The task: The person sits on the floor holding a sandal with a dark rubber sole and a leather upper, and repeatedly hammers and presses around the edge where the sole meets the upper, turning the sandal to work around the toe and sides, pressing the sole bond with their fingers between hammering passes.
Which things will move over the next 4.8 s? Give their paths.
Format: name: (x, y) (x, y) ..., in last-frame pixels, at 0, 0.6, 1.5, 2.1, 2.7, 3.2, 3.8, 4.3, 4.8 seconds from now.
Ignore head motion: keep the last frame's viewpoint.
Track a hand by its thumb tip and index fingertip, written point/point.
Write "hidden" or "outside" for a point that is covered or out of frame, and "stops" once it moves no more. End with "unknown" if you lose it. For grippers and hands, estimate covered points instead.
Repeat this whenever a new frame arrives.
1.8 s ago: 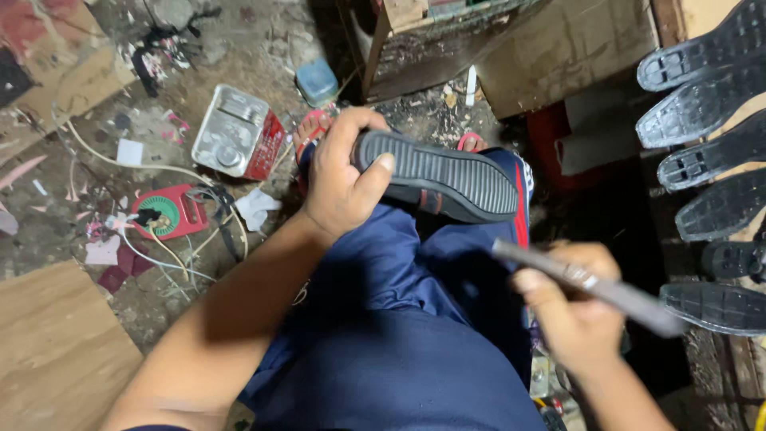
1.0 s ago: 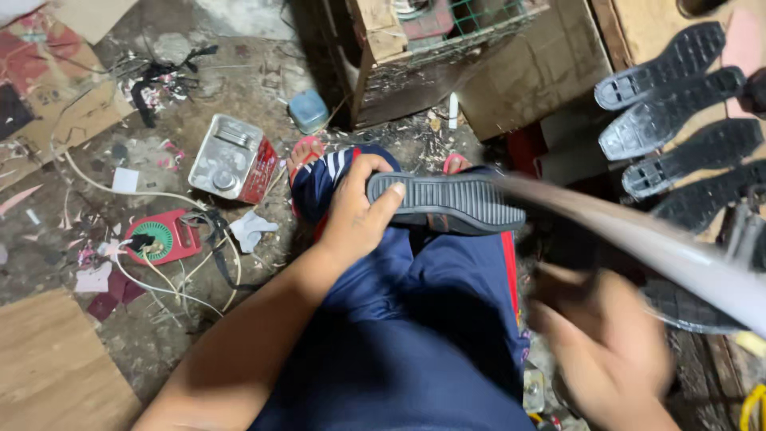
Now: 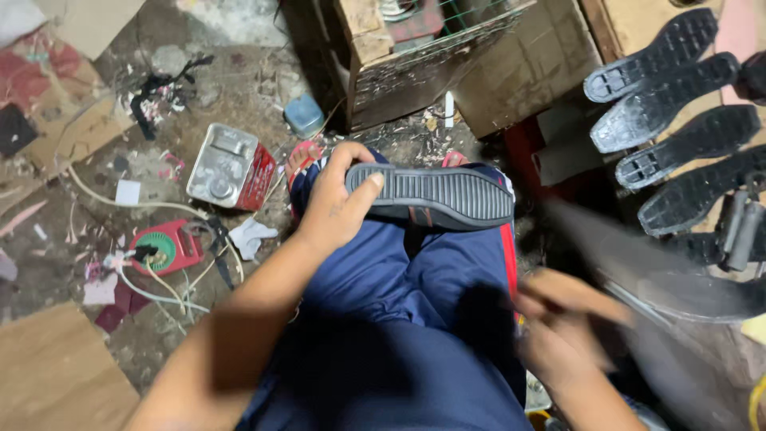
black leather sandal on wooden last: (431, 196) (439, 205) (444, 208) (446, 210) (445, 212) (446, 213) (434, 207) stops
cobbler's hammer with wooden handle: (634, 317) (475, 237) (732, 430) (547, 274) (662, 298) (566, 223) (499, 224) (460, 220) (532, 262)
left hand: (377, 180)/(370, 163) (390, 195)/(390, 173) (406, 225)/(422, 189) (410, 212)/(426, 184) (415, 210)/(423, 193) (416, 202)/(419, 189) (394, 226)/(383, 178) (396, 226)/(385, 176) (393, 199)/(382, 176)
right hand: (479, 288)/(500, 281) (466, 287)/(479, 277) (565, 325)/(563, 313) (546, 324)/(550, 324) (602, 289)/(601, 287) (534, 269)/(535, 283) (495, 270)/(505, 247) (464, 282)/(473, 284) (495, 311)/(500, 298)

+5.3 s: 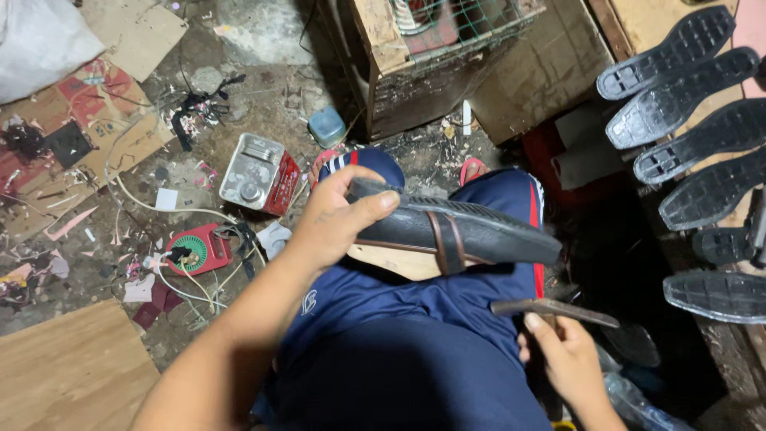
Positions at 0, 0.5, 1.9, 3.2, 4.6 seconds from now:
black leather sandal on wooden last: (449, 235) (399, 251) (395, 249) (389, 210) (372, 206)
cobbler's hammer with wooden handle: (551, 317) (506, 215) (492, 239) (494, 308) (510, 304)
left hand: (391, 201)/(386, 187) (416, 192)/(403, 203) (404, 176)/(400, 190) (309, 170)/(322, 151) (405, 266)/(403, 218)
right hand: (531, 321)/(524, 323) (471, 239)/(480, 236) (465, 254)/(472, 260) (487, 315)/(500, 290) (459, 288)/(468, 262)

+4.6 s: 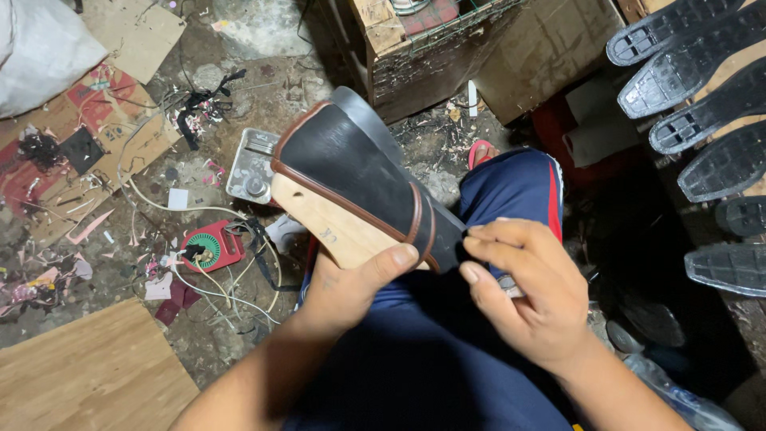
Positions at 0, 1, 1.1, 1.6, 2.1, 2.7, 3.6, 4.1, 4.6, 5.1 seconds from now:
black leather sandal on wooden last: (369, 192) (388, 192) (387, 191) (415, 198) (390, 216) (389, 216) (418, 233) (379, 210) (368, 198) (378, 226)
left hand: (406, 252)/(402, 202) (421, 249)/(419, 214) (425, 252)/(421, 214) (442, 265)/(433, 212) (393, 263)/(411, 219) (395, 266)/(421, 219) (422, 302)/(417, 217) (364, 240)/(406, 196) (404, 271)/(419, 227) (417, 294)/(428, 254)
right hand: (462, 271)/(470, 244) (476, 268)/(499, 237) (464, 270)/(486, 239) (459, 266)/(474, 257) (658, 187)/(677, 174) (461, 293)/(463, 269) (472, 269)/(494, 253) (554, 241)/(591, 229) (441, 279)/(467, 239) (469, 266)/(489, 237)

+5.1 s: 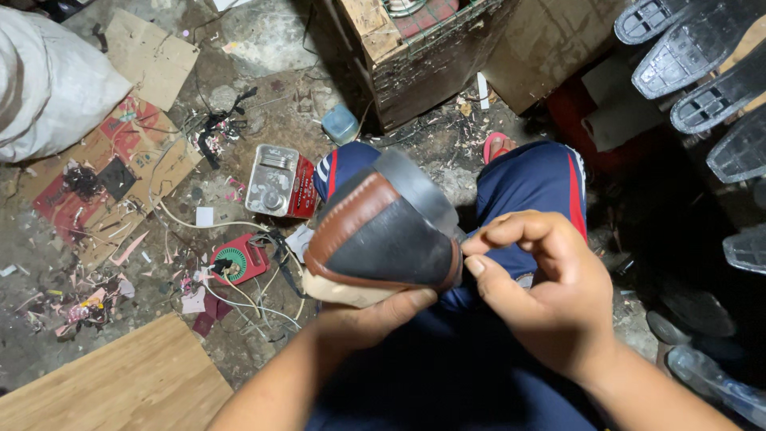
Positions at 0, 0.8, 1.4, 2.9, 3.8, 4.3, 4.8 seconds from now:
black leather sandal on wooden last: (383, 233) (396, 231) (380, 216) (390, 219) (397, 239) stops
left hand: (427, 300)/(436, 258) (426, 304)/(434, 259) (347, 229)/(409, 199) (379, 247)/(383, 185) (363, 203)/(336, 160) (366, 216)/(359, 168) (398, 261)/(367, 179)
right hand: (478, 267)/(497, 237) (480, 264)/(511, 246) (677, 259)/(694, 285) (452, 342)/(451, 229) (477, 339)/(463, 237) (483, 342)/(455, 245) (465, 324)/(457, 226)

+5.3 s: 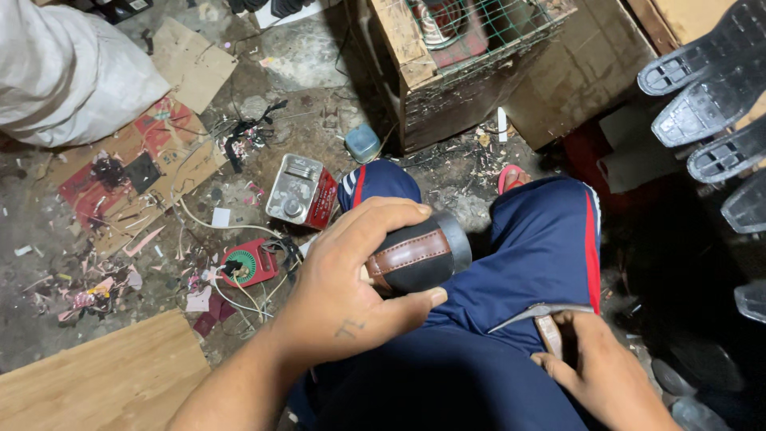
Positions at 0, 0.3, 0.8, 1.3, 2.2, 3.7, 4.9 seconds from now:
black leather sandal on wooden last: (413, 257) (426, 260) (461, 280) (437, 261) (451, 274) (453, 288) (420, 271)
cobbler's hammer with wooden handle: (551, 335) (615, 341) (630, 352) (608, 304) (564, 351) (670, 360) (577, 336)
left hand: (437, 297)/(423, 214) (441, 304)/(447, 225) (472, 320)/(482, 247) (450, 302)/(453, 229) (474, 306)/(461, 242) (477, 328)/(467, 260) (460, 346)/(473, 294)
right hand: (538, 357)/(561, 322) (595, 337)/(575, 298) (546, 329)/(569, 300) (572, 334)/(576, 284) (515, 325)/(537, 309) (545, 343)/(587, 332) (507, 349)/(555, 345)

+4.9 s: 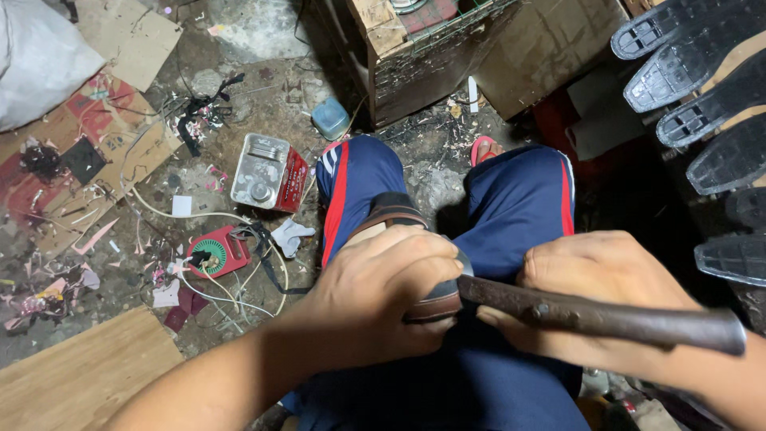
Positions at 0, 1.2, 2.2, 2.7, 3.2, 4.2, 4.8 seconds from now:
black leather sandal on wooden last: (401, 251) (367, 202) (372, 204) (366, 202) (362, 198) (369, 189) (375, 197)
cobbler's hammer with wooden handle: (580, 316) (488, 310) (473, 231) (472, 226) (470, 221) (482, 231) (483, 212)
left hand: (446, 325)/(458, 272) (356, 236)/(395, 216) (358, 236)/(386, 229) (354, 231)/(383, 219) (354, 231)/(380, 218) (366, 220)/(381, 202) (366, 249)/(384, 214)
right hand: (492, 323)/(539, 316) (437, 305)/(469, 304) (440, 233)/(453, 237) (447, 235)/(461, 234) (445, 230)/(459, 229) (434, 236)/(471, 240) (442, 228)/(452, 218)

